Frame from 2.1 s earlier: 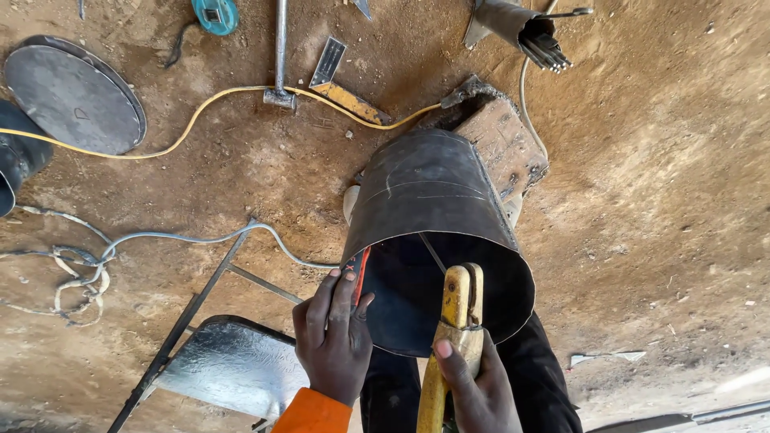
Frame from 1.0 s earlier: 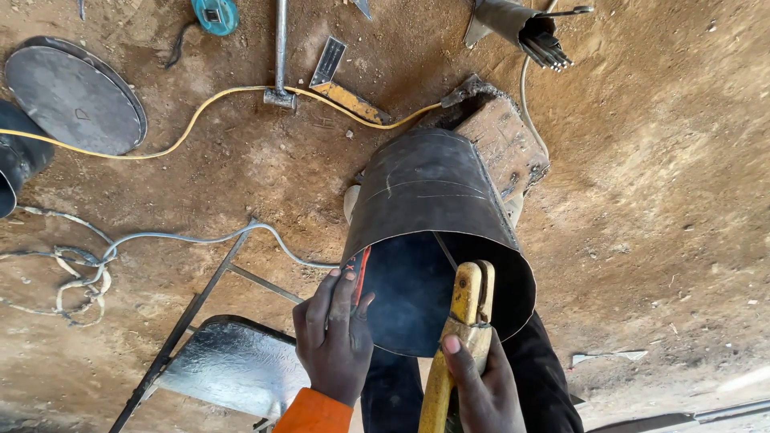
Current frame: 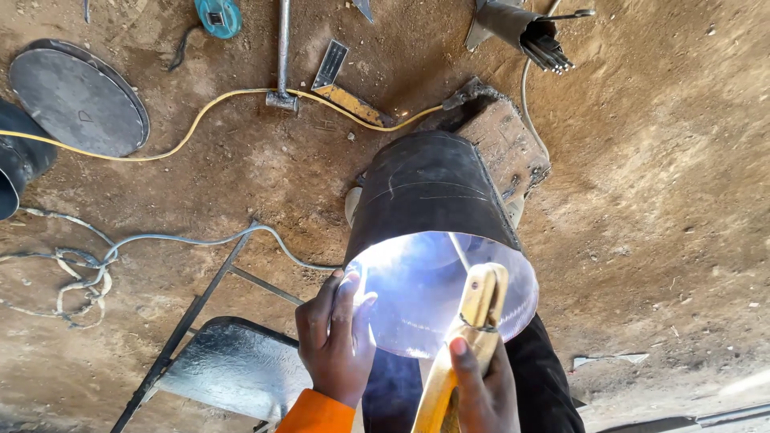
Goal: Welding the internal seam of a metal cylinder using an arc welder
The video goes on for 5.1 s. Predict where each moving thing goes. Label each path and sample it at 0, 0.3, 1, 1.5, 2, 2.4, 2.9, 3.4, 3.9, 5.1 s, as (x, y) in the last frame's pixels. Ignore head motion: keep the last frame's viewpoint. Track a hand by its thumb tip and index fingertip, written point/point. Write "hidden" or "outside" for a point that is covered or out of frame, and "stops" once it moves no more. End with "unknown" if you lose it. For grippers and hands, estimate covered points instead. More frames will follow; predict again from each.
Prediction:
yellow electrode holder with welding rod: (472, 334) (472, 337) (494, 357) (484, 348) (465, 342) (458, 341) (453, 338) (458, 341) (471, 352) (471, 346)
left hand: (372, 293)/(352, 280) (345, 298)/(351, 279) (371, 291)/(350, 278) (368, 294)/(350, 279) (371, 293)/(351, 280) (373, 293)/(351, 279) (372, 294)/(353, 280) (360, 293)/(354, 279) (374, 294)/(354, 279) (368, 301)/(352, 282)
right hand: (457, 341)/(458, 324) (459, 341)/(457, 335) (488, 370)/(498, 355) (477, 344)/(468, 345) (453, 343)/(446, 341) (444, 343)/(443, 333) (437, 339)/(437, 327) (445, 345)/(443, 333) (459, 353)/(456, 342) (463, 350)/(455, 340)

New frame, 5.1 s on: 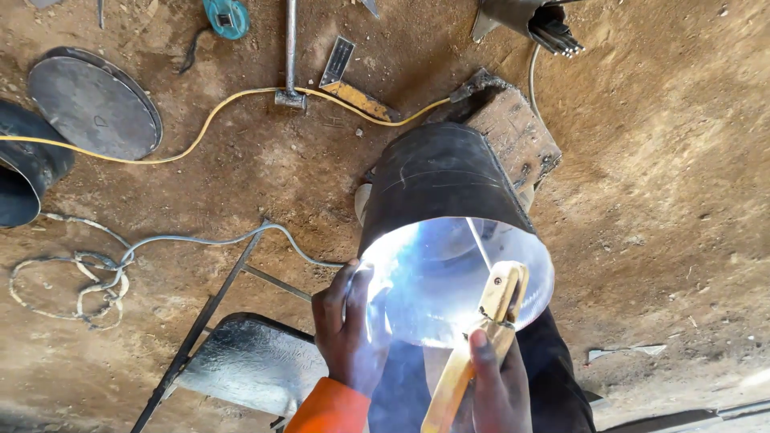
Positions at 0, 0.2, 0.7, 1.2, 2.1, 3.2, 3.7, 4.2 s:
yellow electrode holder with welding rod: (487, 331) (485, 335) (478, 333) (459, 326) (481, 327) (462, 324) (482, 328) (479, 330)
left hand: (383, 288)/(367, 269) (389, 280)/(369, 267) (387, 278)/(369, 264) (389, 282)/(368, 266) (385, 304)/(358, 266) (389, 283)/(368, 266) stops
right hand: (479, 334)/(470, 326) (478, 333)/(470, 318) (467, 335)/(460, 329) (444, 324)/(442, 313) (471, 328)/(464, 323) (446, 325)/(443, 331) (496, 328)/(495, 293) (470, 327)/(460, 327)

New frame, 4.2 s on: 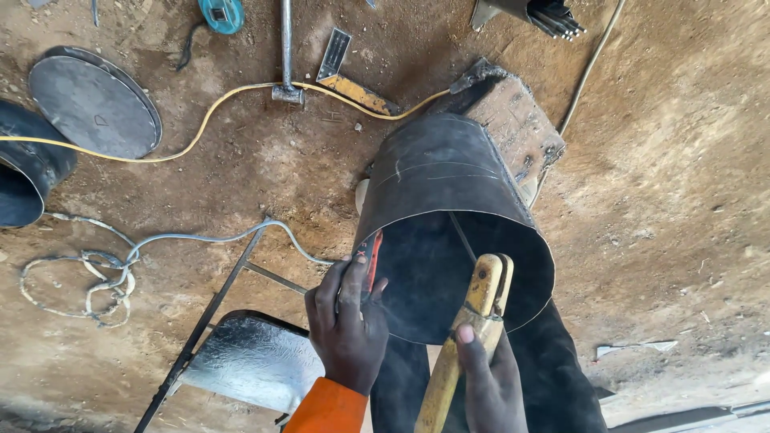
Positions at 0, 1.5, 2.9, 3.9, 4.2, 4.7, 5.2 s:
yellow electrode holder with welding rod: (476, 327) (547, 424) (552, 378) (636, 377) (658, 383) (615, 407) (590, 376)
red-handled pliers: (372, 259) (393, 397) (349, 343) (432, 396) (444, 400) (368, 330) (351, 313)
large dark metal cylinder: (451, 225) (451, 225) (449, 239) (479, 257) (488, 260) (486, 258) (460, 247)
left hand: (381, 275)/(360, 262) outside/(360, 429) (385, 326)/(382, 342) (459, 356)/(462, 380) (470, 357)/(473, 387) (421, 325)/(388, 302) (382, 309)/(365, 293)
right hand: (466, 324)/(458, 325) outside/(530, 405) (595, 403)/(559, 342) (691, 398)/(632, 324) (713, 401)/(635, 332) (666, 411)/(610, 391) (632, 387)/(567, 335)

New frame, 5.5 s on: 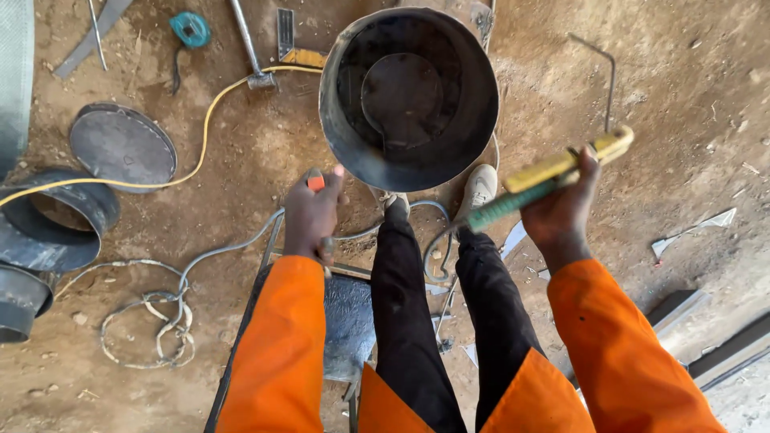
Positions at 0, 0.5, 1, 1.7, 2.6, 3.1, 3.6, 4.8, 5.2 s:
yellow electrode holder with welding rod: (557, 171) (507, 291) (492, 294) (483, 276) (474, 205) (459, 219) (453, 222) (447, 223) (443, 227)
red-handled pliers: (319, 204) (394, 331) (418, 362) (398, 336) (408, 297) (420, 311) (425, 317) (416, 302) (415, 300)
left hand: (342, 171)/(341, 194) (406, 311)/(392, 320) (424, 334)/(410, 347) (408, 312)/(383, 320) (429, 296)/(404, 301) (435, 310)/(414, 313) (437, 313)/(417, 318) (419, 302)/(408, 305) (419, 301)/(408, 303)
right hand: (584, 152)/(551, 155) (511, 276)/(506, 283) (484, 283)/(483, 292) (483, 258)/(479, 264) (477, 193)/(475, 197) (460, 204)/(462, 206) (454, 206)/(458, 208) (451, 201)/(454, 207) (450, 203)/(452, 204)

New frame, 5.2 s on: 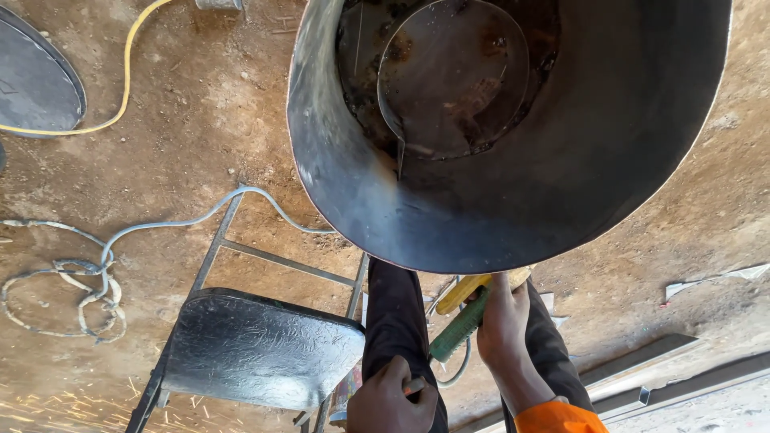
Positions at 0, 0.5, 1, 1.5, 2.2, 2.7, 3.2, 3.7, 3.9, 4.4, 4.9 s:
yellow electrode holder with welding rod: (475, 295) (474, 295) (477, 295) (471, 298) (515, 282) (519, 284) (514, 285) (494, 292) (488, 293) stops
red-handled pliers: (414, 386) (413, 386) (417, 384) (422, 386) (423, 382) (430, 376) (427, 377) (420, 381) (416, 382) stops
left hand: (419, 387)/(404, 392) (418, 386)/(403, 392) (419, 384)/(408, 388) (430, 387)/(414, 389) (425, 378)/(416, 384) (427, 372)/(424, 377) (426, 374)/(421, 379) (422, 376)/(413, 382) (421, 378)/(409, 384) stops
right hand: (494, 261)/(494, 260) (490, 259)/(490, 257) (491, 262)/(491, 263) (480, 269)/(484, 268) (511, 265)/(504, 263) (518, 267)/(510, 274) (512, 267)/(505, 271) (495, 271)/(492, 268) (488, 271)/(487, 272) (487, 271)/(486, 267) (488, 266)/(489, 265)

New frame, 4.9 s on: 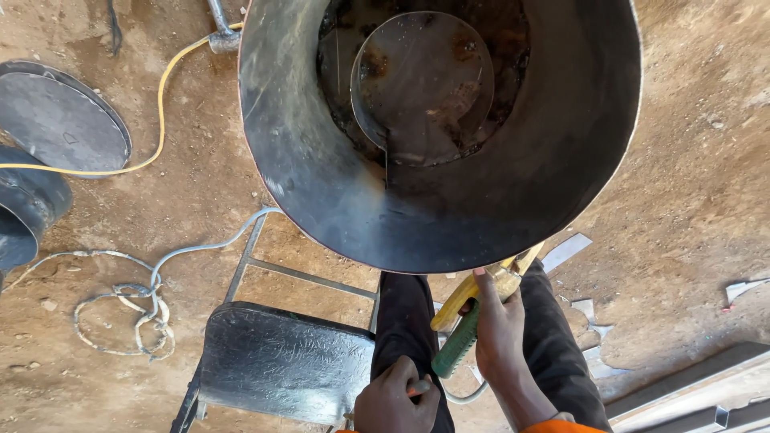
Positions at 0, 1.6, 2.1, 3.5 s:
yellow electrode holder with welding rod: (481, 292) (658, 419) (527, 305) hidden
red-handled pliers: (417, 388) (439, 378) (462, 315) outside
large dark metal cylinder: (437, 106) (421, 81) (437, 67) (430, 82)
left hand: (421, 385)/(410, 393) (405, 270)/(419, 318) (415, 265)/(452, 288) outside
right hand: (481, 269)/(486, 268) outside/(634, 402) (506, 333)/(503, 286) outside

